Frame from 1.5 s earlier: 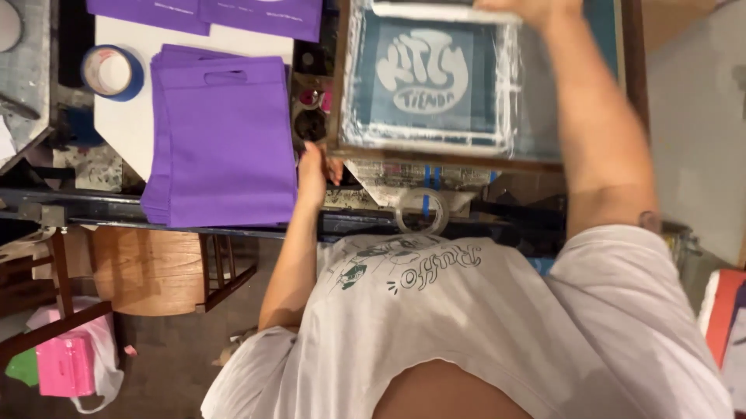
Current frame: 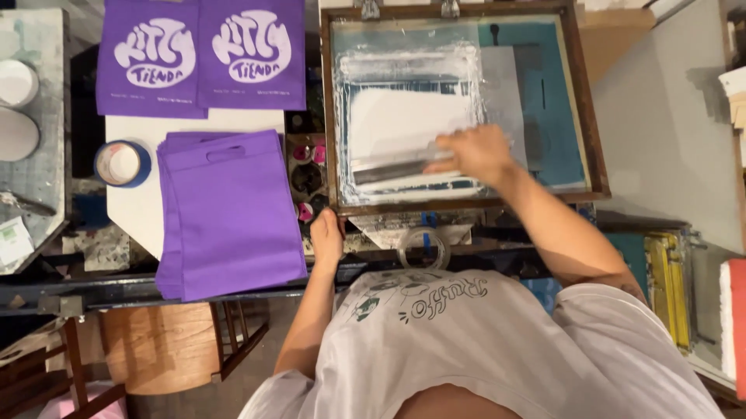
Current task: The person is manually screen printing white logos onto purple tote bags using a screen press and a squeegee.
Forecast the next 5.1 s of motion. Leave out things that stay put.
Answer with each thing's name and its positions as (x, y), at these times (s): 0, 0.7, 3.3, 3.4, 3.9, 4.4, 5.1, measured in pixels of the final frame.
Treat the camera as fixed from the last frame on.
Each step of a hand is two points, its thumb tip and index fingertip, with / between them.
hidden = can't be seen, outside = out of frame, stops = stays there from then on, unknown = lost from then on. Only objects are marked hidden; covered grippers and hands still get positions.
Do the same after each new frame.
wooden screen printing frame: (460, 107) (469, 108) (480, 120) (470, 112) (463, 114) stops
metal squeegee: (408, 170) (396, 11) (407, 17) stops
purple tote bag with white logo: hidden hidden outside outside (193, 370) (103, 206) (67, 223)
left hand: (326, 210)/(343, 226) (335, 205)/(341, 225) outside outside outside outside outside
right hand: (425, 176)/(446, 156) (408, 16)/outside (459, 210)/(449, 203) (456, 210)/(447, 201) (327, 213)/(304, 246) (148, 134)/(132, 125) outside

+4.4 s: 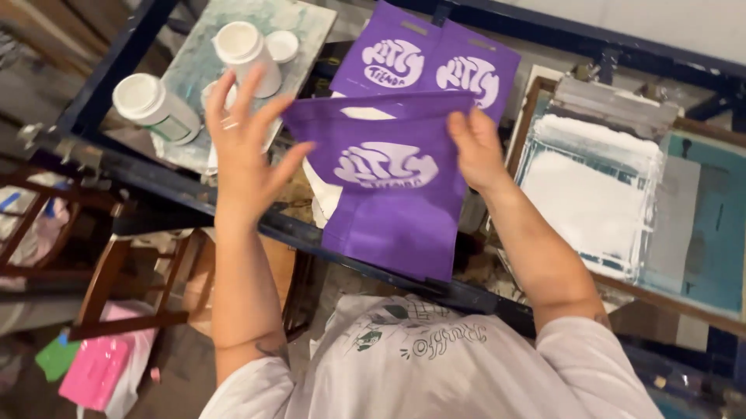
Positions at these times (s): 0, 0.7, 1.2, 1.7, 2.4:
purple tote bag with white logo: (382, 151) (332, 154) (328, 139) (385, 105) (218, 211)
purple tote bag with white logo: (472, 77) (460, 98) (467, 67) (422, 80) (234, 202)
purple tote bag with white logo: (387, 56) (387, 56) (387, 56) (387, 56) (400, 81)
left hand: (311, 143)/(291, 100) (277, 171)/(286, 156) (285, 124)/(295, 123) (371, 40)/(366, 54) (206, 216)/(203, 223)
right hand: (457, 114)/(442, 104) (481, 52)/(487, 49) (493, 28)/(496, 20) (375, 32)/(358, 25) (444, 45)/(454, 47)

